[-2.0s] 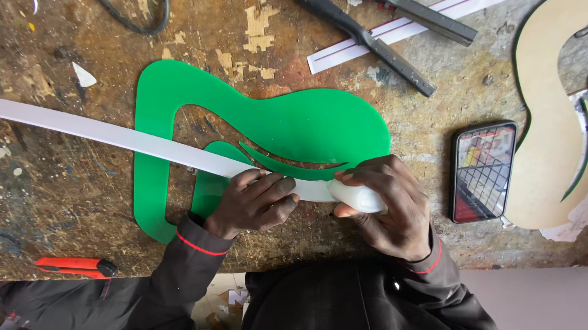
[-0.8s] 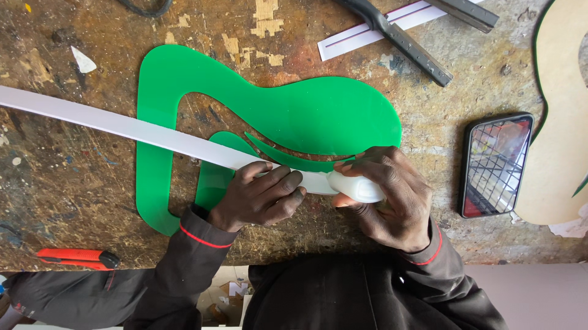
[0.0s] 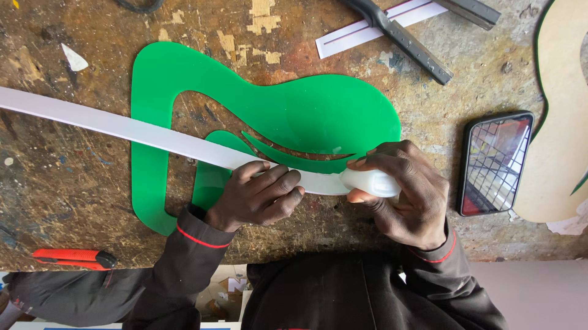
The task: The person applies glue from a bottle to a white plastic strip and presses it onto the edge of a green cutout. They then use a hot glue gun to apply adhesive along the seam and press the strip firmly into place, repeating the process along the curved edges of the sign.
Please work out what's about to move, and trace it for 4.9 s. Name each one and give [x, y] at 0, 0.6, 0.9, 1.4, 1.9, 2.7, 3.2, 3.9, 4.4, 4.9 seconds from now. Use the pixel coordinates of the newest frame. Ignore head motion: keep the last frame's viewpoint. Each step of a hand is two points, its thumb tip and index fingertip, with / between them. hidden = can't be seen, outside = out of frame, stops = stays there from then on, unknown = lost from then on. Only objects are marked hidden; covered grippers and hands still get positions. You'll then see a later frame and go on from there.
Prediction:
green plastic cutout: [266, 108] [266, 108] [266, 108] [266, 108] [266, 108] [266, 108] [266, 108] [257, 102] [252, 93] [253, 90]
long white plastic strip: [193, 148] [195, 149] [196, 150] [201, 154] [190, 163] [164, 161] [180, 163] [178, 182] [165, 162] [165, 143]
white glue bottle: [372, 182] [387, 179] [393, 174] [457, 151] [441, 182] [495, 72] stops
left hand: [301, 195]/[297, 197] [299, 189]/[301, 193] [300, 189]/[299, 193] [296, 184]/[293, 202] [297, 177]/[290, 199] [291, 183]/[290, 197] [294, 185]/[291, 198] [298, 167]/[300, 177] [302, 169]/[301, 179] [294, 166]/[303, 170]
right hand: [349, 194]/[358, 168] [363, 188]/[373, 164] [370, 187]/[378, 160] [466, 164]/[477, 138] [426, 208]/[445, 174] [484, 93]/[523, 65] [389, 214]/[392, 203] [407, 178]/[404, 172] [317, 119]/[307, 119] [312, 120]/[310, 117]

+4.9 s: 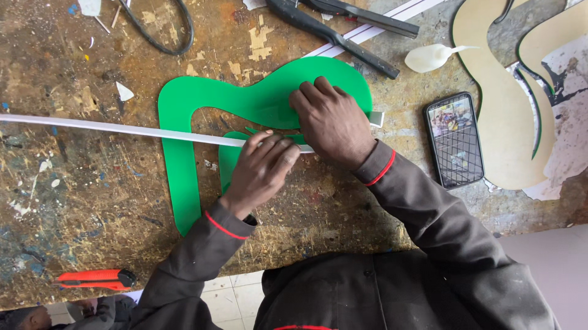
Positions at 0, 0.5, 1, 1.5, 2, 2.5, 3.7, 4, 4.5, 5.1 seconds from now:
green plastic cutout: [256, 104] [255, 104] [252, 119] [262, 134] stops
long white plastic strip: [193, 138] [186, 137] [180, 162] [188, 178] [187, 174] [201, 172] [203, 171] stops
left hand: [294, 152]/[301, 151] [248, 146]/[261, 144] [252, 164]/[267, 161] [262, 174]/[283, 165] [285, 165]/[288, 166] [276, 168]/[291, 165] [279, 165]/[281, 172] [278, 163]/[280, 173] [278, 165]/[278, 177] [277, 166]/[278, 179]
right hand: [304, 111]/[302, 108] [296, 122]/[295, 115] [295, 124]/[288, 118] [308, 128]/[302, 125] [294, 128]/[295, 118] [325, 160]/[318, 161] [323, 161]/[323, 162] [324, 155]/[324, 158] [311, 112]/[307, 110] [306, 117]/[307, 113]

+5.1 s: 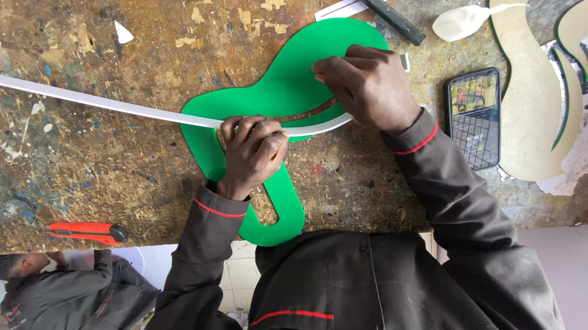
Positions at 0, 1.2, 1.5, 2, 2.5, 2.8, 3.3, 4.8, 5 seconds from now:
long white plastic strip: [204, 122] [208, 117] [208, 117] [209, 117] [207, 114] [206, 114] [207, 110] [212, 111] [213, 114]
white glue bottle: [460, 22] [460, 22] [460, 22] [460, 22] [460, 22] [460, 22] [460, 22] [365, 108] [353, 106]
left hand: [282, 129]/[282, 142] [284, 128]/[283, 143] [285, 128]/[285, 143] [285, 129]/[283, 144] [288, 130]/[282, 141] [286, 133]/[283, 144] [286, 130]/[283, 139] [279, 132]/[288, 131] [282, 134]/[289, 134]
right hand: [318, 75]/[320, 70] [316, 76]/[319, 68] [315, 75]/[321, 70] [317, 79]/[324, 73] [299, 93]/[284, 93] [300, 100]/[285, 93] [317, 83]/[313, 60] [354, 104]/[359, 77] [344, 92]/[340, 68]

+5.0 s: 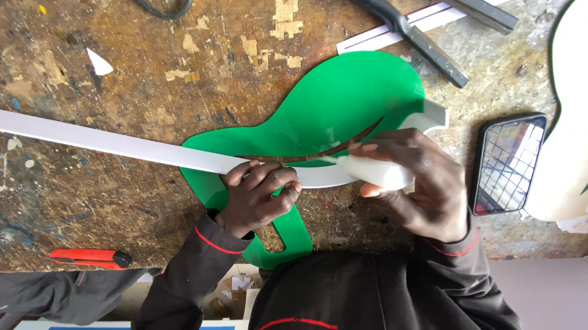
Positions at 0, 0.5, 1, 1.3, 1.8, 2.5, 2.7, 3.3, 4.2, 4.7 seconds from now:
long white plastic strip: [215, 163] [217, 163] [216, 164] [217, 164] [218, 164] [221, 164] [221, 164] [220, 165] [209, 179] [204, 182]
white glue bottle: [377, 171] [351, 174] [343, 177] [345, 177] [356, 176] [376, 171] [384, 170] [396, 166] [567, 138] [566, 63]
left hand: [291, 178]/[301, 187] [292, 183]/[300, 188] [295, 186]/[301, 188] [294, 186]/[299, 189] [292, 186]/[300, 189] [291, 184]/[300, 190] [293, 184]/[302, 190] [288, 180]/[299, 187] [283, 180]/[286, 202] [283, 184]/[291, 198]
right hand: [373, 187]/[368, 151] [335, 186]/[339, 158] [329, 190]/[332, 163] [329, 188]/[334, 163] [342, 183]/[348, 159] [358, 179]/[366, 153] [363, 180]/[373, 152] [379, 170]/[387, 149] [542, 149]/[587, 133] [546, 67]/outside

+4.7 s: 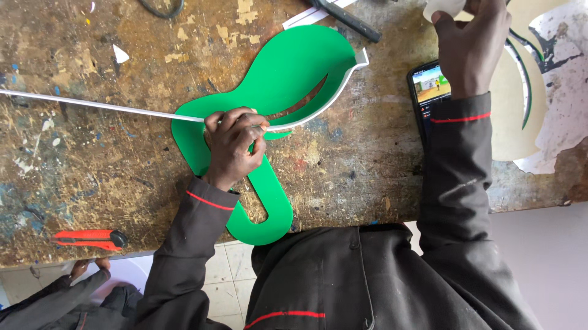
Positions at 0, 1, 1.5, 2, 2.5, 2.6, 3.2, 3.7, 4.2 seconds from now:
green plastic cutout: [251, 102] [251, 102] [251, 102] [251, 102] [251, 102] [251, 102] [251, 102] [256, 91] [257, 81]
long white plastic strip: [188, 118] [173, 118] [181, 118] [173, 117] [167, 117] [164, 117] [151, 118] [167, 124] [157, 121]
white glue bottle: [444, 7] [451, 36] [444, 21] outside outside stops
left hand: [255, 130]/[260, 136] [259, 131]/[265, 134] [259, 129]/[264, 134] [258, 128]/[262, 136] [257, 130]/[263, 135] [259, 129]/[263, 134] [262, 129]/[261, 134] [266, 119]/[268, 124] [271, 111]/[274, 116]
right hand: [433, 14]/outside [444, 68]/[461, 59] [466, 43]/[427, 30] [447, 3]/outside [433, 5]/outside [432, 10]/outside [339, 104]/[356, 59] [315, 96]/[326, 66] [318, 79]/[324, 40]

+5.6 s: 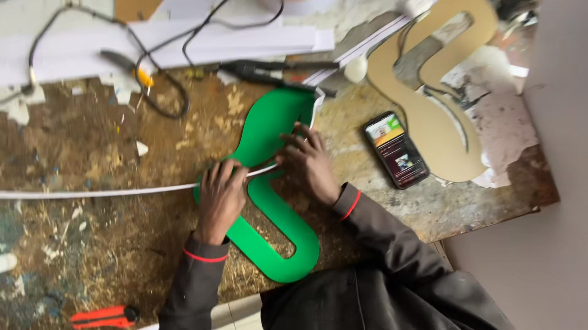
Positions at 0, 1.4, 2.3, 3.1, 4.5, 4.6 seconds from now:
green plastic cutout: [252, 160] [260, 173] [253, 178] stops
long white plastic strip: [179, 188] [188, 208] [189, 206] [191, 202] [203, 200] [203, 200]
white glue bottle: [356, 69] [356, 69] [356, 69] [356, 69] [258, 139] [258, 140]
left hand: [239, 185]/[244, 179] [257, 196]/[258, 189] [255, 186]/[251, 189] [257, 185]/[254, 194] [254, 193]/[256, 194] [253, 192]/[256, 195]
right hand: [276, 163]/[278, 154] [274, 165]/[273, 162] [275, 164]/[278, 166] [316, 121]/[316, 115] [247, 149]/[250, 139] [247, 150]/[250, 138]

